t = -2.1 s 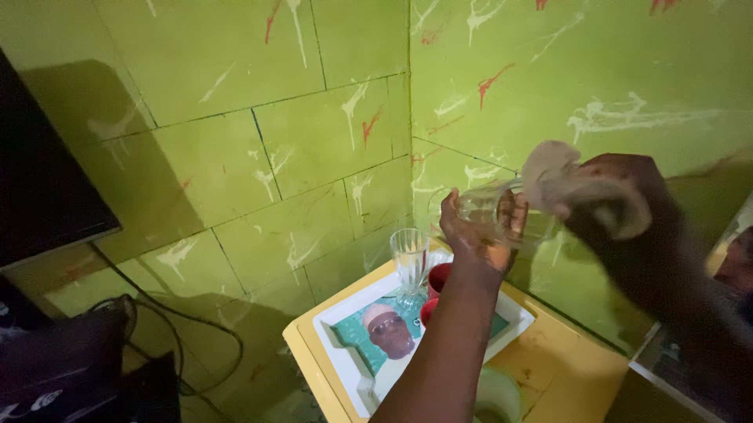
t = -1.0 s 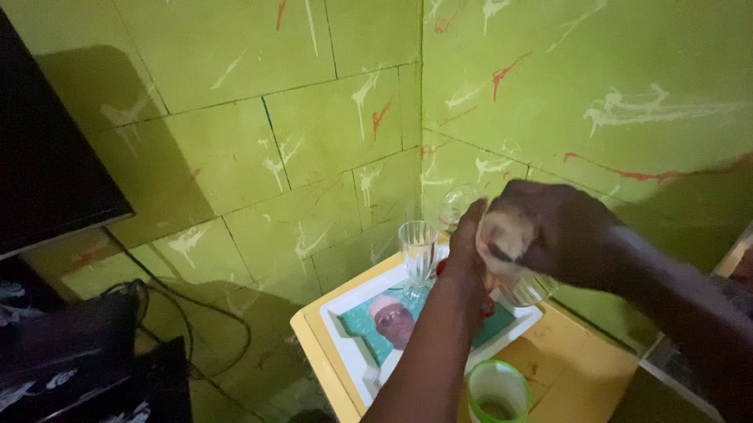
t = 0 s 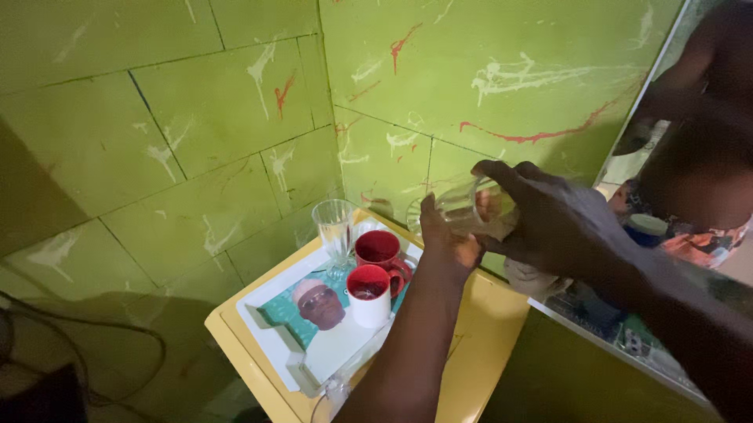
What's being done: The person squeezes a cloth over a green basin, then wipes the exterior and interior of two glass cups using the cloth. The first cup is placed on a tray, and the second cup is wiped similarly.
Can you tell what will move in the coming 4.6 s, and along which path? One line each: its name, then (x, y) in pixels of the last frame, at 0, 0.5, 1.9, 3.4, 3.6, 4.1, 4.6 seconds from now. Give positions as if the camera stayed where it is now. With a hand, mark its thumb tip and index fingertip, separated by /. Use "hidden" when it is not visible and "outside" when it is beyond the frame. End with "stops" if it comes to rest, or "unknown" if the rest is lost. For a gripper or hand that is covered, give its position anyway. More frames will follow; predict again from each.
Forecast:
clear footed glass: (461, 209) (472, 244) (474, 262) (488, 280) stops
beige cloth: (532, 276) (546, 276) (531, 295) (392, 174) (367, 193) (377, 181) (392, 181)
left hand: (429, 194)/(470, 183) (440, 259)/(500, 270) (477, 271)/(482, 285) (359, 165)/(360, 160) (339, 213)/(351, 223) (363, 240)/(341, 223) (392, 248)/(322, 211)
right hand: (474, 246)/(477, 161) (485, 269)/(460, 216) (489, 289)/(477, 244) (367, 135)/(391, 148) (348, 147)/(374, 171) (356, 138)/(385, 155) (378, 132)/(399, 157)

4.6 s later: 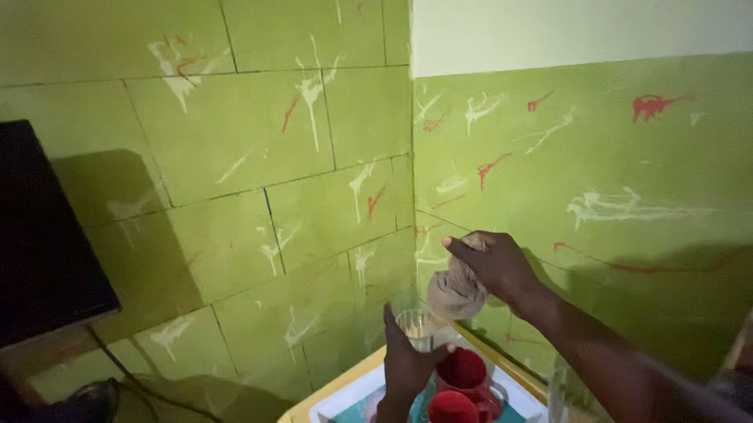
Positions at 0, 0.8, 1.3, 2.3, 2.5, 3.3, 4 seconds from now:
clear fluted footed glass: (415, 333) (416, 311) (402, 328) (404, 315) (412, 299) (392, 306) (412, 300)
beige cloth: (458, 286) (483, 243) (410, 284) (403, 257) (417, 237) (393, 250) (437, 213)
left hand: (452, 348)/(384, 303) (433, 285)/(409, 261) (381, 244)/(411, 239) (382, 236)/(410, 229) (386, 234)/(407, 240) (383, 241)/(412, 250) (383, 232)/(434, 244)
right hand: (446, 241)/(464, 263) (508, 224)/(495, 228) (403, 328)/(403, 285) (387, 289)/(428, 211) (407, 260)/(438, 218) (382, 274)/(406, 229) (425, 212)/(422, 212)

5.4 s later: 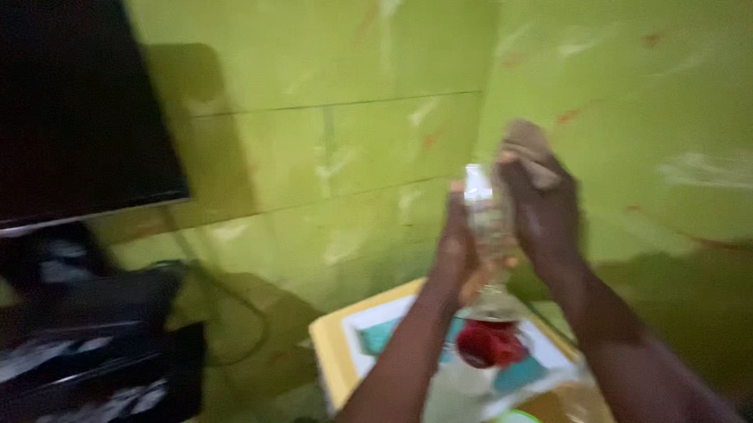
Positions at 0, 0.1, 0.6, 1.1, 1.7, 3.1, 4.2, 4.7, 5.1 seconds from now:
clear fluted footed glass: (488, 237) (491, 238) (469, 234) (469, 240) (442, 226) (464, 238) (472, 236) (478, 235) (480, 241)
beige cloth: (529, 150) (524, 145) (467, 213) (505, 151) (469, 149) (489, 178) (503, 203) (518, 172) (510, 173)
left hand: (450, 193)/(500, 200) (448, 193)/(506, 201) (445, 203)/(479, 213) (469, 192)/(472, 188) (424, 170)/(436, 183) (449, 176)/(470, 191) (475, 186)/(471, 202) (463, 178)/(478, 186) (464, 182)/(475, 198)
right hand: (504, 156)/(508, 144) (510, 147)/(509, 148) (451, 229)/(484, 188) (491, 161)/(523, 138) (443, 154)/(464, 140) (467, 193)/(485, 168) (475, 218)/(500, 191) (495, 165)/(505, 162) (483, 181)/(492, 161)

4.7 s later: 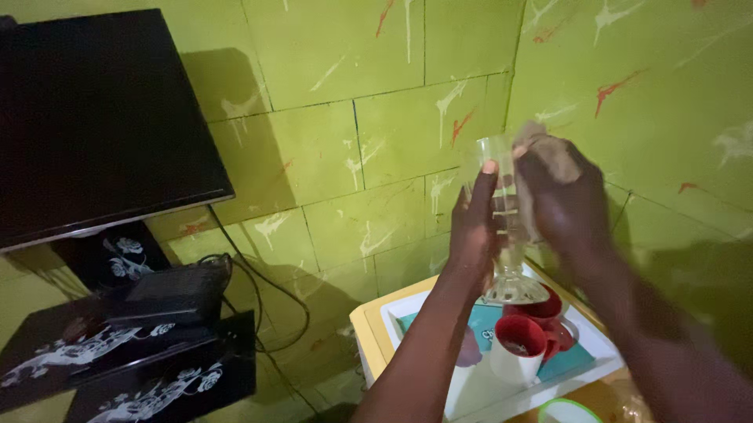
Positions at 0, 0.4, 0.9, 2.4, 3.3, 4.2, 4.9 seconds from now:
clear fluted footed glass: (505, 221) (508, 227) (517, 226) (538, 221) (522, 216) (544, 238) (516, 231)
beige cloth: (545, 159) (535, 160) (551, 160) (572, 269) (583, 266) (583, 286) (566, 270)
left hand: (489, 166)/(506, 174) (491, 170)/(503, 186) (508, 171)/(516, 182) (552, 181)/(541, 165) (496, 166)/(521, 157) (538, 186)/(568, 192) (530, 188)/(505, 181)
right hand: (521, 153)/(533, 150) (508, 168)/(519, 149) (532, 156)/(532, 151) (534, 276)/(529, 265) (621, 214)/(559, 224) (532, 289)/(523, 305) (573, 233)/(546, 228)

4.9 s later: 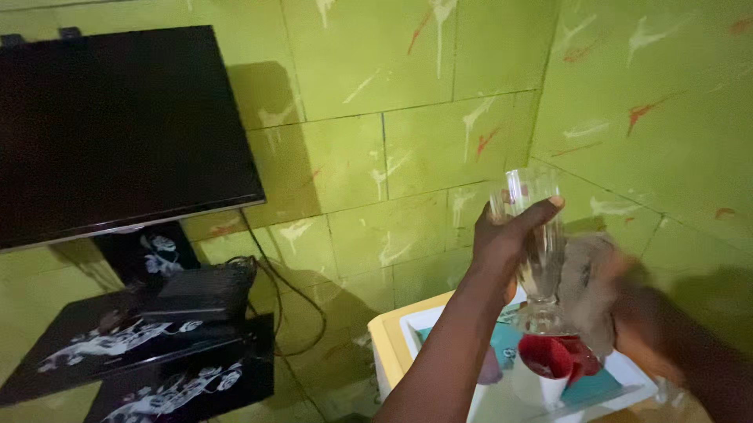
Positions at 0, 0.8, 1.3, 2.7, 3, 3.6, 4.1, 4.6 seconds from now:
clear fluted footed glass: (537, 247) (563, 252) (546, 236) (494, 229) (514, 257) (533, 258) (557, 259) (528, 255)
beige cloth: (586, 288) (600, 319) (584, 306) (585, 291) (598, 294) (651, 227) (648, 234) (628, 248)
left hand: (552, 205)/(526, 198) (570, 207)/(582, 200) (565, 207)/(519, 168) (503, 202)/(480, 201) (513, 226)/(531, 236) (548, 226)/(570, 243) (546, 233)/(571, 247) (532, 227)/(565, 237)
right hand: (594, 251)/(566, 246) (583, 286)/(536, 293) (589, 274)/(556, 274) (585, 266)/(581, 284) (538, 301)/(558, 282) (620, 214)/(613, 233) (615, 224)/(621, 251) (569, 276)/(586, 282)

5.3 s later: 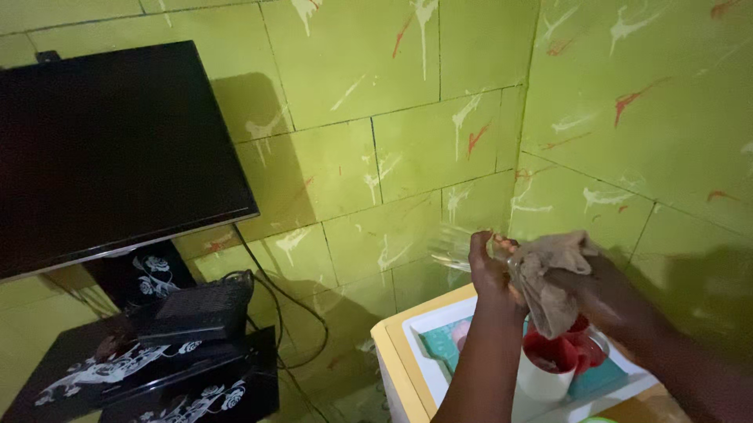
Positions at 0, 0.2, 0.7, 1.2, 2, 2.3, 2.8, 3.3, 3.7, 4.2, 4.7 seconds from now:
clear fluted footed glass: (476, 251) (486, 251) (489, 254) (550, 256) (592, 286) (576, 276) (561, 277) (545, 276) (529, 277) (483, 258) (503, 256)
beige cloth: (549, 276) (555, 287) (570, 282) (596, 252) (648, 243) (636, 271) (626, 294) (605, 272) (688, 318) (523, 293) (562, 299)
left hand: (489, 232)/(495, 242) (490, 227)/(500, 240) (497, 231)/(508, 244) (574, 243)/(560, 243) (621, 327)/(595, 273) (597, 337)/(576, 271) (509, 288)/(499, 259) (509, 244)/(533, 257) (481, 246)/(507, 248) (460, 228)/(491, 230) (473, 228)/(501, 221)
right hand: (547, 274)/(539, 278) (564, 276)/(537, 278) (569, 297)/(568, 291) (575, 250)/(597, 259) (638, 187)/(642, 217) (615, 276)/(608, 236) (604, 273)/(609, 251) (584, 312)/(597, 271) (658, 322)/(648, 270) (546, 332)/(530, 286) (572, 283)/(592, 251)

